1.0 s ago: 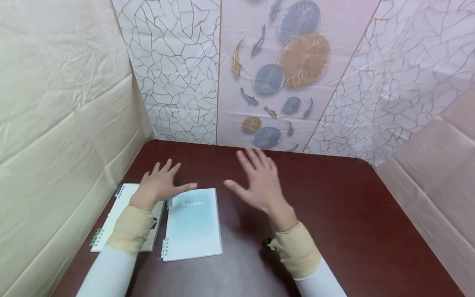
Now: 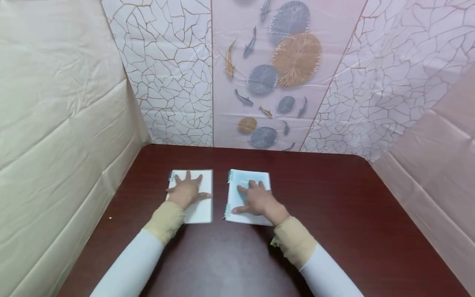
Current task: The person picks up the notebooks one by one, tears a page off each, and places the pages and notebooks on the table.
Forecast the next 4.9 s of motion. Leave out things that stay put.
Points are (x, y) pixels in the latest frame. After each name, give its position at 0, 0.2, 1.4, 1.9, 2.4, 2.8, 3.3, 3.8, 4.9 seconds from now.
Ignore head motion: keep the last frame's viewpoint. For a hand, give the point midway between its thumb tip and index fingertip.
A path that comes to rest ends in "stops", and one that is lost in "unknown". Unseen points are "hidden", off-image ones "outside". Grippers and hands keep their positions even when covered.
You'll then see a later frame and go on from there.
white spiral notebook with clear cover: (189, 196) (203, 191) (203, 188) (202, 187) (199, 186) (198, 185) (195, 186) (192, 184) hidden
light blue spiral notebook: (249, 197) (270, 193) (313, 194) stops
left hand: (211, 184) (223, 180) (232, 171) (197, 156) (185, 175) (198, 181) (198, 179) (201, 177) unknown
right hand: (240, 197) (262, 193) (237, 193) (219, 185) (221, 183) (220, 174) (214, 168) (221, 163) (232, 163)

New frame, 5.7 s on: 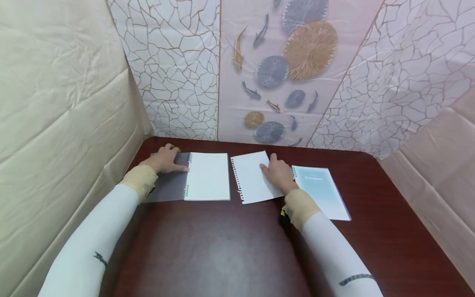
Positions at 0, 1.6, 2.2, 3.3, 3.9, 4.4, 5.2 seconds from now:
right hand: (270, 161) (218, 189) (218, 189) (231, 186) (274, 151) (293, 149) (338, 173)

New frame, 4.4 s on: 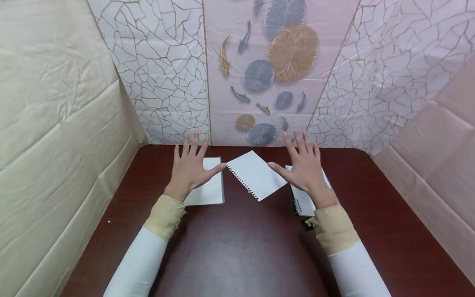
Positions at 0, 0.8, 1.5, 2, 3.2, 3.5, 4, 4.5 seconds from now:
light blue spiral notebook: (312, 191) (313, 191) (315, 186) (305, 192) (301, 193) stops
left hand: (223, 150) (302, 199) (308, 190) (269, 158) (300, 187) stops
right hand: (283, 149) (331, 171) (332, 172) (312, 164) (313, 164) (317, 160) (320, 166) (324, 168)

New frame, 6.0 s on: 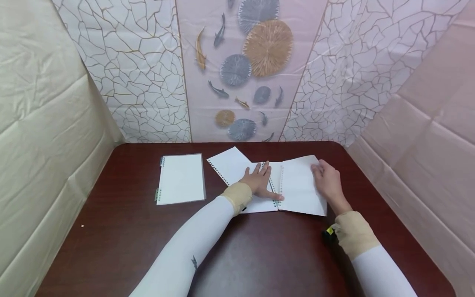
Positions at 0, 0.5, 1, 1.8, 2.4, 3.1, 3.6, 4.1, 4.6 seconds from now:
light blue spiral notebook: (277, 186) (284, 185) (284, 186) (284, 186) (280, 186) (276, 186) (274, 185) (285, 185) (295, 184)
white perforated notebook page: (303, 185) (337, 184) (341, 188) stops
left hand: (280, 180) (279, 180) (280, 181) (280, 181) (258, 169) (255, 169) (249, 160) (269, 149) (291, 149)
right hand: (319, 162) (346, 167) (351, 172) (340, 135) (316, 148) (291, 187) (292, 191) (294, 188) (299, 162)

